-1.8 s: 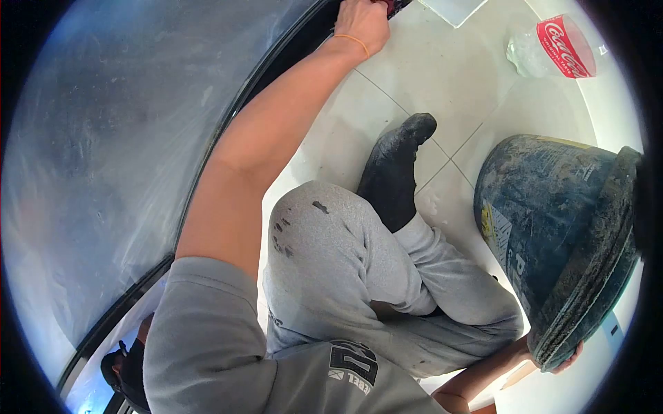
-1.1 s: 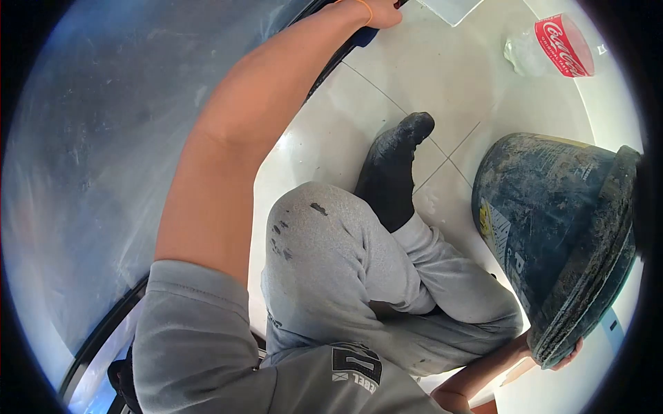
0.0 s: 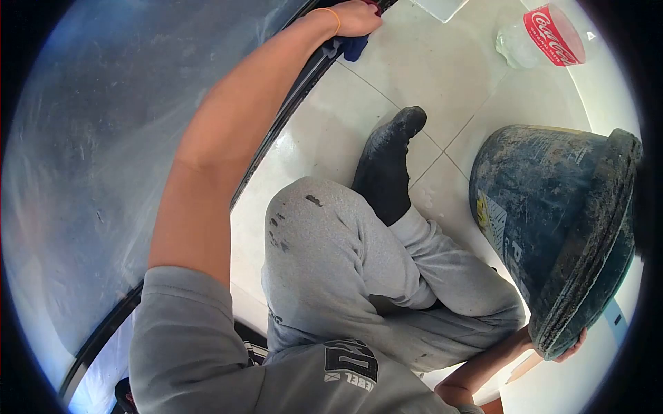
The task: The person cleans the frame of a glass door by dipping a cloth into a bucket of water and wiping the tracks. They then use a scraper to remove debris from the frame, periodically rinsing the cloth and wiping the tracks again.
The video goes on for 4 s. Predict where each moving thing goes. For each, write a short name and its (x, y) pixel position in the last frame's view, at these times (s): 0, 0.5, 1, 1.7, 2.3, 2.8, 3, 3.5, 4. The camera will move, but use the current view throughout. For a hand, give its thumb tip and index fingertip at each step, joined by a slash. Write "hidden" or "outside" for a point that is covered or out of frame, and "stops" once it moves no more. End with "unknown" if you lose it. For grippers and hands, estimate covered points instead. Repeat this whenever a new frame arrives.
navy, red and grey cloth: (355, 43) (347, 33) (358, 25) (366, 28) (356, 29) stops
left hand: (379, 13)/(372, 6) (376, 3)/outside (357, 16)/(366, 3) (380, 5)/outside (375, 6)/(367, 3) outside outside (381, 5)/outside (376, 4)/(376, 0)
right hand: (559, 323)/(579, 347) (558, 308)/(578, 347) (559, 313)/(580, 347) (559, 320)/(578, 349) (557, 320)/(578, 349) (560, 319)/(577, 351) (562, 322)/(578, 348) (561, 322)/(580, 346) (559, 312)/(578, 349)

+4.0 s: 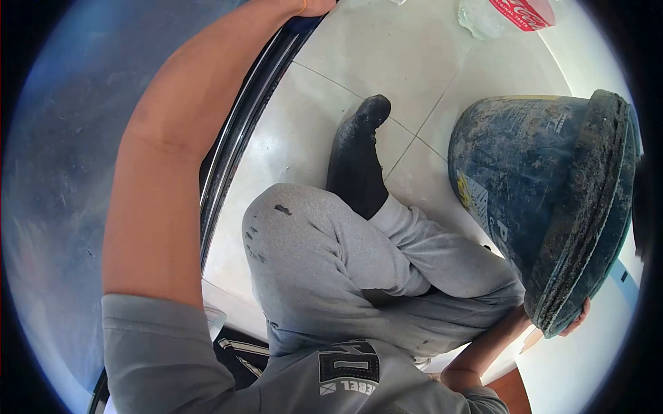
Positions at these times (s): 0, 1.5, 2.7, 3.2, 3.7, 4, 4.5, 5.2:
navy, red and grey cloth: (306, 23) (293, 53) (308, 53) hidden hidden hidden hidden (541, 166)
left hand: outside (279, 66)/(293, 51) (311, 40)/(338, 23) (565, 175)/(569, 162) (474, 136)/(480, 123) (498, 126)/(493, 114) (525, 158)/(514, 132) (543, 179)/(539, 160)
right hand: (558, 286)/(583, 322) (564, 323)/(585, 316) (573, 321)/(586, 297) (576, 319)/(587, 298) (569, 316)/(582, 303) (572, 319)/(585, 313) (572, 315)/(585, 309) (574, 311)/(586, 303)

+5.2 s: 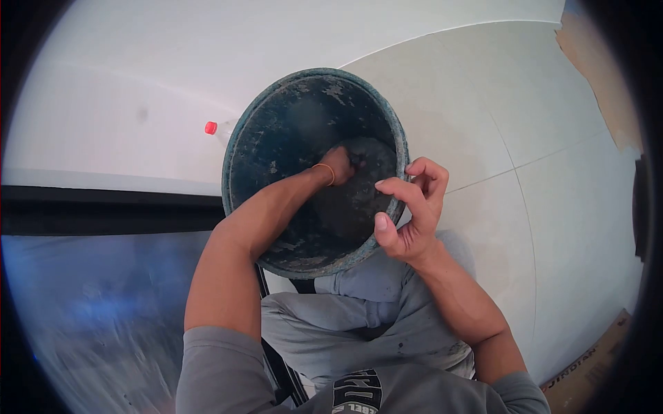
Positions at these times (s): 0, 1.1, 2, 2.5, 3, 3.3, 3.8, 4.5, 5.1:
navy, red and grey cloth: (354, 161) (365, 155) (192, 170) (232, 226) (245, 219) (228, 220) (243, 216) (240, 210) (245, 242)
left hand: (363, 164)/(357, 157) (357, 169)/(364, 148) (197, 187)/(201, 168) (234, 231)/(227, 227) (244, 228)/(241, 225) (232, 226)/(228, 226) (245, 227)/(238, 221) (240, 215)/(238, 213) (245, 252)/(246, 252)
right hand: (373, 215)/(384, 184) (374, 214)/(384, 182) (385, 214)/(385, 176) (400, 214)/(392, 170) (416, 218)/(408, 166) (416, 216)/(411, 166) (422, 217)/(415, 165) (438, 212)/(423, 163) (423, 212)/(412, 164)

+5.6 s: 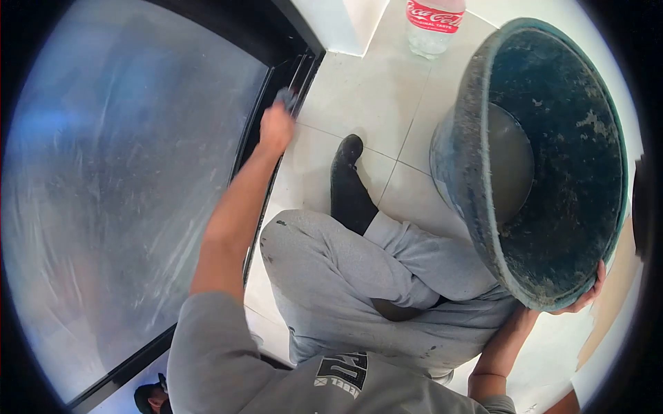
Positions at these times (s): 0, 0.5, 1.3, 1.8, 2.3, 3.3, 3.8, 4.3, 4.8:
navy, red and grey cloth: (286, 100) (265, 156) (313, 61) (268, 167) (310, 62) (309, 67) (308, 54) stops
left hand: (284, 113)/(283, 104) (259, 176)/(258, 164) (302, 69)/(305, 59) (262, 179)/(262, 167) (301, 69)/(302, 58) (301, 67)/(302, 67) (312, 59)/(297, 53) (308, 59)/(298, 51) (322, 60)/(305, 51)
right hand: (593, 304)/(603, 263) (595, 299)/(604, 261) (593, 302)/(605, 263) (592, 300)/(605, 260) (593, 299)/(610, 270) (583, 299)/(609, 289) (577, 306)/(601, 301) (590, 307)/(609, 281) (582, 307)/(603, 284)

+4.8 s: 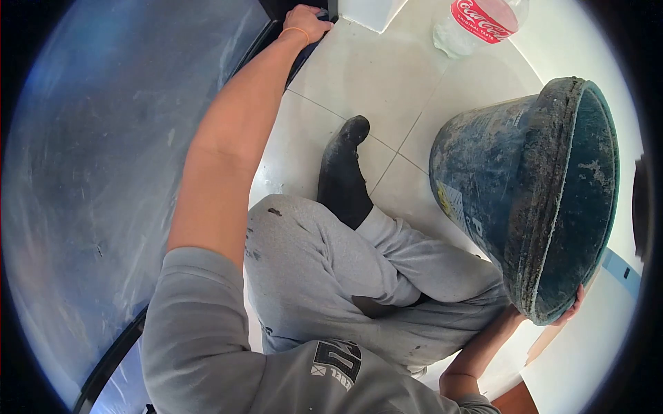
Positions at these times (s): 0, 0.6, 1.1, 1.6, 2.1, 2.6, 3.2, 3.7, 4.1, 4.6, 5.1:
navy, red and grey cloth: (322, 18) (323, 20) (324, 18) (323, 19) (279, 82) (311, 37) (211, 211) (291, 56) (203, 232) (288, 50) hidden
left hand: (332, 26)/(313, 12) (324, 26)/(320, 20) (325, 25)/(325, 12) (318, 34)/(318, 30) (272, 98)/(282, 82) (302, 50)/(313, 43) (204, 223)/(209, 200) (278, 69)/(279, 63) (201, 245)/(200, 231) (275, 77)/(275, 69) (257, 122)/(255, 115)
right hand: (561, 320)/(580, 304) (559, 314)/(581, 313) (560, 307)/(580, 312) (560, 305)/(581, 314) (572, 313)/(585, 286) (563, 317)/(582, 302) (574, 311)/(583, 281) stops

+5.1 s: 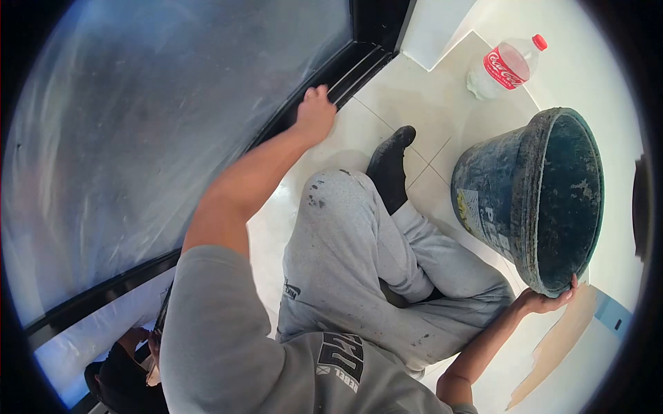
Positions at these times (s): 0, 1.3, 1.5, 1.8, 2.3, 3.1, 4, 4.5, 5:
navy, red and grey cloth: hidden (361, 82) (363, 75) (377, 59) (347, 87) (243, 206) (378, 54) (360, 65) (265, 170)
left hand: (325, 115)/(323, 110) (350, 86)/(352, 82) (349, 83)/(351, 74) (362, 66)/(364, 58) (335, 99)/(334, 96) (231, 212)/(230, 205) (376, 66)/(375, 57) (355, 83)/(353, 79) (251, 172)/(250, 170)

